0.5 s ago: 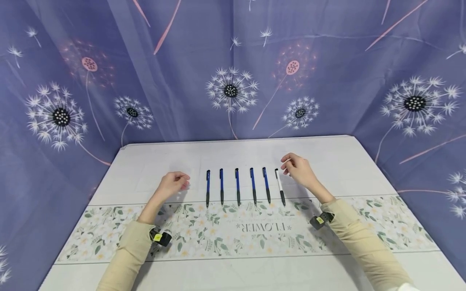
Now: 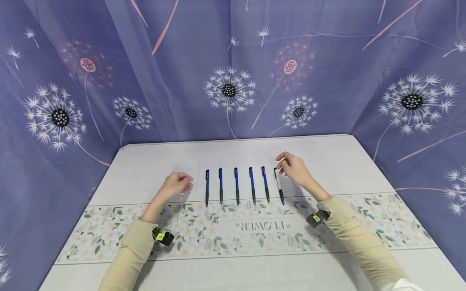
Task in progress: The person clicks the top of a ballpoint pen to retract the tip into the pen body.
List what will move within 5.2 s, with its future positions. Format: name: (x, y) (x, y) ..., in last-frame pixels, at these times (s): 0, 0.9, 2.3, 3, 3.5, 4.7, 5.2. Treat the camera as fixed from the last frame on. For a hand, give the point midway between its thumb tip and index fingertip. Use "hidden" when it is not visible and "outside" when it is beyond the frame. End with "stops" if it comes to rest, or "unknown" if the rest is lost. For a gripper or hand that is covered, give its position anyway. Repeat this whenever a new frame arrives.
left hand: (193, 179) (198, 182) (203, 186) (207, 188) (211, 191) (206, 188) (205, 188)
right hand: (282, 160) (272, 163) (259, 167) (254, 168) (251, 169) (245, 173) (242, 174)

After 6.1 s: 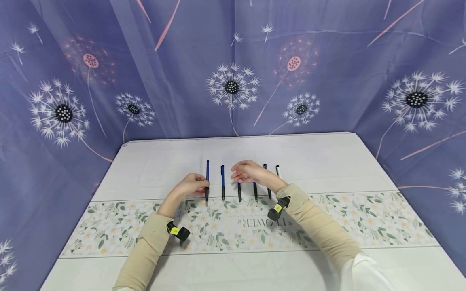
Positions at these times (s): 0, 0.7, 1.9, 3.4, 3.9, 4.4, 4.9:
blue ballpoint pen: (208, 180) (214, 180) (228, 181) (232, 179) (235, 179) stops
left hand: (211, 184) (218, 183) (232, 186) (238, 184) (242, 185) stops
right hand: (237, 171) (233, 171) (233, 165) (234, 162) stops

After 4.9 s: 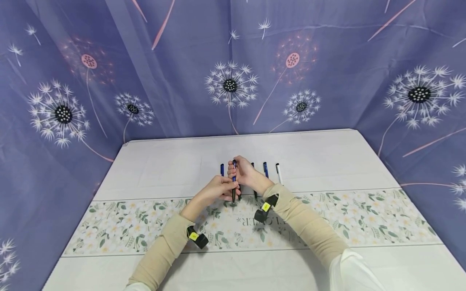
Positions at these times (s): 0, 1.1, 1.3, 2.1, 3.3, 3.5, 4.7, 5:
blue ballpoint pen: (234, 180) (232, 181) (232, 181) (230, 182) (227, 181) (227, 181) (224, 180) (223, 181)
left hand: (241, 186) (238, 185) (239, 185) (237, 187) (234, 186) (234, 186) (231, 186) (229, 186)
right hand: (235, 160) (232, 161) (233, 162) (231, 164) (229, 162) (228, 162) (224, 161) (223, 161)

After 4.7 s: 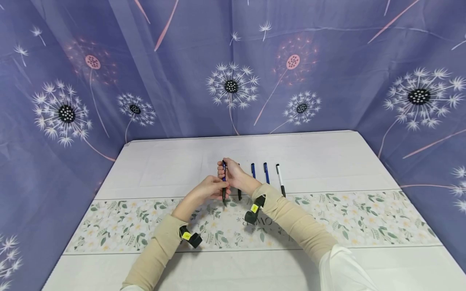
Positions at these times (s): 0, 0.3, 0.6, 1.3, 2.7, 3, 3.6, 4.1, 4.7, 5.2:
blue ballpoint pen: (224, 180) (223, 181) (221, 182) (221, 182) (216, 180) (213, 179) (210, 178) (209, 178) (207, 178) (206, 180)
left hand: (231, 186) (230, 186) (227, 186) (225, 185) (219, 182) (217, 181) (214, 179) (212, 178) (210, 179) (209, 181)
right hand: (225, 161) (224, 161) (222, 162) (220, 163) (216, 168) (215, 168) (213, 169) stops

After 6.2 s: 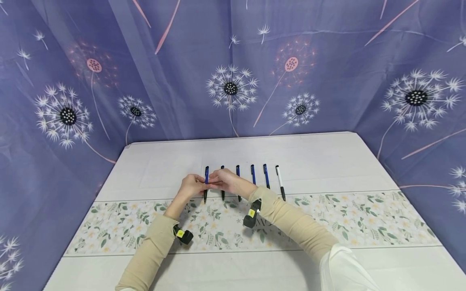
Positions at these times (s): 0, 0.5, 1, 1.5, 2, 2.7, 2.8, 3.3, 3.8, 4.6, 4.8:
left hand: (210, 184) (210, 184) (208, 180) (212, 177) (218, 180) (226, 189) (226, 191) (225, 191) (224, 191) (226, 186) (225, 185)
right hand: (212, 176) (212, 176) (214, 173) (219, 169) (227, 164) stops

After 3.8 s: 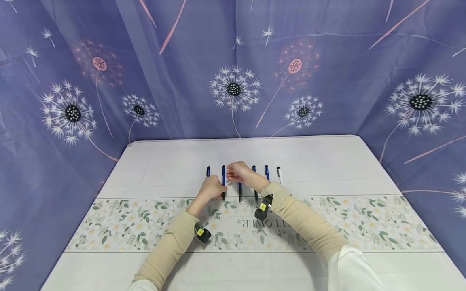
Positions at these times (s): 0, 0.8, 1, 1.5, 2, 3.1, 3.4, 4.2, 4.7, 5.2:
left hand: (225, 191) (227, 186) (227, 185) (228, 184) (230, 184) (234, 185) stops

